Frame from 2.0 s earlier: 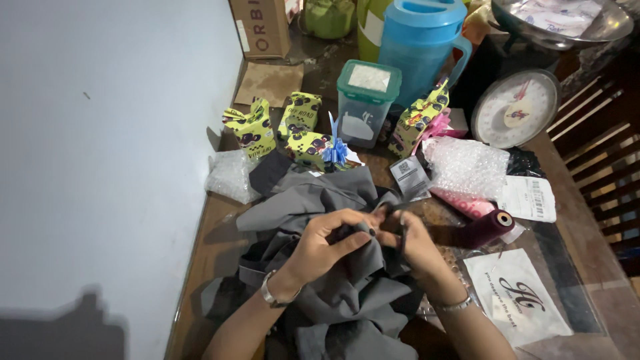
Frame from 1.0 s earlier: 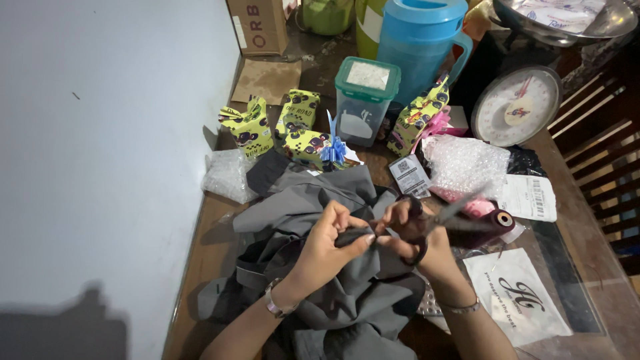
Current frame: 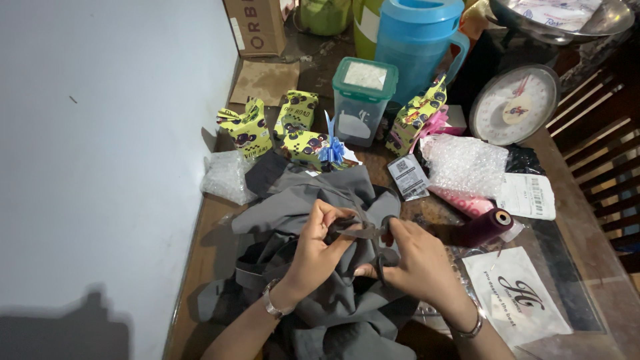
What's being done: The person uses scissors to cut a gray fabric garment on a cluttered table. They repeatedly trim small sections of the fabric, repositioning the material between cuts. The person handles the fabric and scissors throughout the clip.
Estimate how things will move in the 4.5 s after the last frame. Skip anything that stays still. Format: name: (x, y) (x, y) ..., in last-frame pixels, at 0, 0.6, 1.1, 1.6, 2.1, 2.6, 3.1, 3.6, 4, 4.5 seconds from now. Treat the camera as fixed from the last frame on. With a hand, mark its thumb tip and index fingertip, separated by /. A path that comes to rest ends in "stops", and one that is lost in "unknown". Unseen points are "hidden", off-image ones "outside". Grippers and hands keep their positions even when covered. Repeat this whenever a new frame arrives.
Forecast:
black-handled scissors: (373, 236) (373, 241) (376, 243) (375, 240) (374, 245) (374, 248) (418, 222) (439, 227) (480, 221) (443, 201)
left hand: (356, 230)/(335, 224) (360, 236)/(333, 229) (362, 241)/(334, 235) (360, 238)/(349, 225) (358, 241)/(362, 217) (358, 241)/(364, 233) (351, 225)/(356, 210) (371, 240)/(360, 229) (362, 240)/(354, 231) (361, 228)/(355, 217)
right hand: (357, 273)/(390, 235) (364, 285)/(385, 239) (394, 286)/(369, 254) (385, 279)/(371, 251) (375, 283)/(365, 266) (372, 282)/(369, 274) (394, 246)/(395, 236) (387, 237)/(409, 229) (413, 241)/(436, 226) (426, 204)/(430, 195)

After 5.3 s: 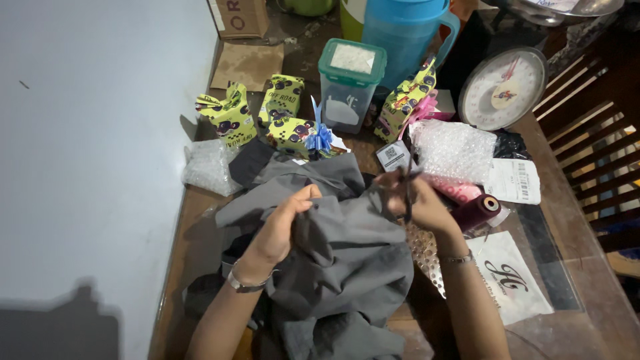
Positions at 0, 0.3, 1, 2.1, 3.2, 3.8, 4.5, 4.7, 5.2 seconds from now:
gray fabric garment: (318, 252) (314, 254) (310, 265) (288, 275) (284, 232) (280, 208) (282, 192) (286, 193) (304, 190)
black-handled scissors: (408, 185) (394, 208) (416, 195) (351, 330) (402, 207) (300, 228) (320, 200) (349, 226) (438, 199)
left hand: (306, 201)/(315, 211) (269, 189)/(280, 194) (367, 273)/(347, 238) (275, 206)/(265, 193) (293, 209)/(283, 223) (253, 172)/(256, 159) (253, 237)/(261, 226) (273, 205)/(297, 204) (375, 256)/(373, 224)
right hand: (388, 207)/(383, 183) (391, 251)/(373, 214) (420, 217)/(426, 216) outside/(338, 322) (363, 208)/(380, 210) (290, 246)/(298, 206) (300, 219)/(304, 191) (318, 252)/(328, 203) (404, 196)/(407, 192)

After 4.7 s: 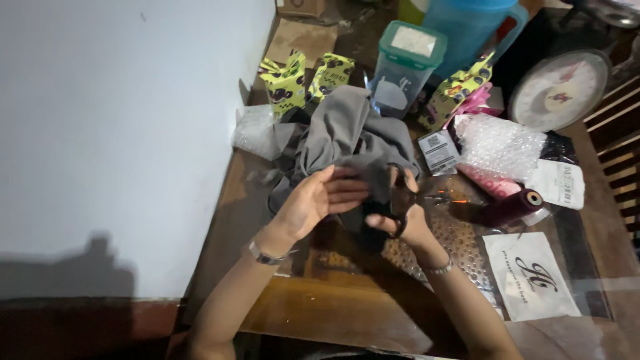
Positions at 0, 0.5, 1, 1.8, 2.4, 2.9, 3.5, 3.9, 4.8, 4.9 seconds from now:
gray fabric garment: (342, 160) (360, 160) (347, 159) stops
black-handled scissors: (400, 198) (489, 186) (471, 196) (451, 216) (444, 175) (447, 181) (452, 182) (467, 191) (453, 204) (440, 209)
left hand: (327, 170)/(347, 173) (425, 226)/(428, 196) (389, 204)/(398, 200) (394, 206)/(387, 180) (385, 194)/(385, 186) (390, 201)/(394, 187) (392, 202)/(398, 189) (397, 206)/(400, 192) stops
right hand: (368, 217)/(382, 174) (455, 179)/(457, 177) (422, 202)/(443, 181) (405, 220)/(424, 204) (434, 176)/(431, 172) (445, 193)/(456, 181) (449, 189)/(457, 176) (420, 201)/(431, 189) (407, 207)/(421, 196) (407, 206)/(419, 191)

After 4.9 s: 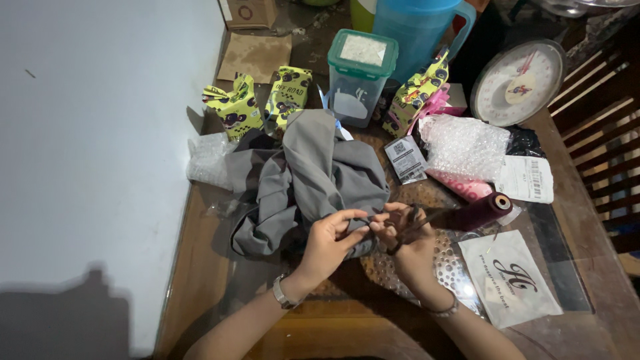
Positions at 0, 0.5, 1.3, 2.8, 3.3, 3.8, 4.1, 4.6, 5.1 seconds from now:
black-handled scissors: (412, 226) (437, 188) (406, 226) (428, 252) (411, 229) (392, 250) (386, 250) stops
left hand: (367, 231)/(369, 217) (368, 232)/(368, 215) (364, 236)/(368, 222) (372, 241)/(358, 232) (370, 241)/(357, 222) (367, 246)/(348, 220) stops
right hand: (377, 227)/(388, 209) (421, 190)/(427, 180) (374, 237)/(389, 221) (382, 239)/(396, 223) (388, 249)/(390, 226) (381, 283)/(407, 238) (378, 286)/(405, 240) (391, 293)/(383, 269) (385, 288)/(388, 278)

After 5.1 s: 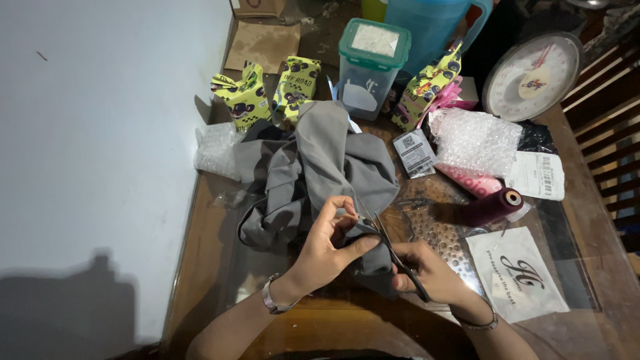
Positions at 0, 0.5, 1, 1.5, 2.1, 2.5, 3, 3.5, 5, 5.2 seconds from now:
black-handled scissors: (389, 248) (389, 249) (389, 250) (389, 250) (392, 254) (452, 205) (513, 200) (475, 247) (459, 252) (452, 260)
left hand: (374, 244)/(357, 211) (375, 248)/(375, 214) (375, 250)/(380, 235) (374, 249)/(378, 235) (380, 257)/(383, 246) (375, 246)/(388, 224) (371, 225)/(381, 200) (387, 235)/(397, 216) (383, 248)/(375, 229) (381, 246)/(383, 238)
right hand: (394, 285)/(394, 275) (396, 291)/(382, 252) (399, 290)/(380, 264) (393, 288)/(378, 273) (395, 287)/(390, 274) (466, 231)/(432, 238) (476, 218)/(482, 214) (468, 257)/(470, 244) (396, 248)/(423, 237) (397, 248)/(424, 240)

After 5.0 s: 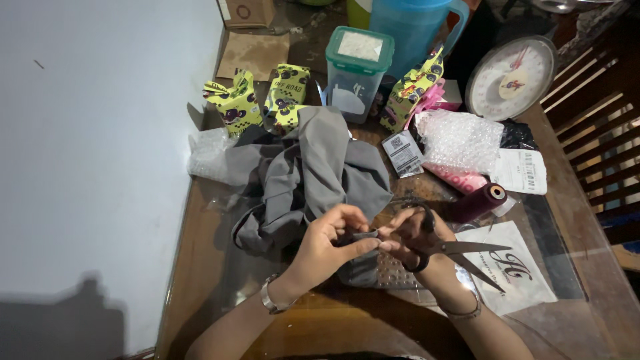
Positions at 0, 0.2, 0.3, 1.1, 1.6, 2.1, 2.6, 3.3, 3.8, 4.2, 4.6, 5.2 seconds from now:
black-handled scissors: (445, 247) (438, 255) (437, 248) (376, 240) (376, 242) (378, 244) (378, 248) (388, 248) (407, 223) (408, 221) (413, 192) (426, 185)
left hand: (372, 245)/(364, 227) (371, 244)/(372, 236) (368, 237)/(370, 233) (359, 233)/(355, 222) (361, 238)/(358, 230) (366, 241)/(359, 236) (364, 244)/(355, 240) (340, 215)/(330, 215) (367, 227)/(363, 224) (362, 225)/(360, 222) (355, 216)/(353, 212) (326, 213)/(336, 180)
right hand: (386, 246)/(410, 233) (386, 246)/(411, 236) (387, 237)/(407, 231) (358, 277)/(378, 240) (385, 280)/(380, 272) (400, 281)/(377, 272) (388, 286)/(382, 282) (401, 287)/(391, 268) (380, 231)/(387, 220) (383, 219)/(389, 216) (401, 202)/(408, 192) (408, 188)/(414, 186)

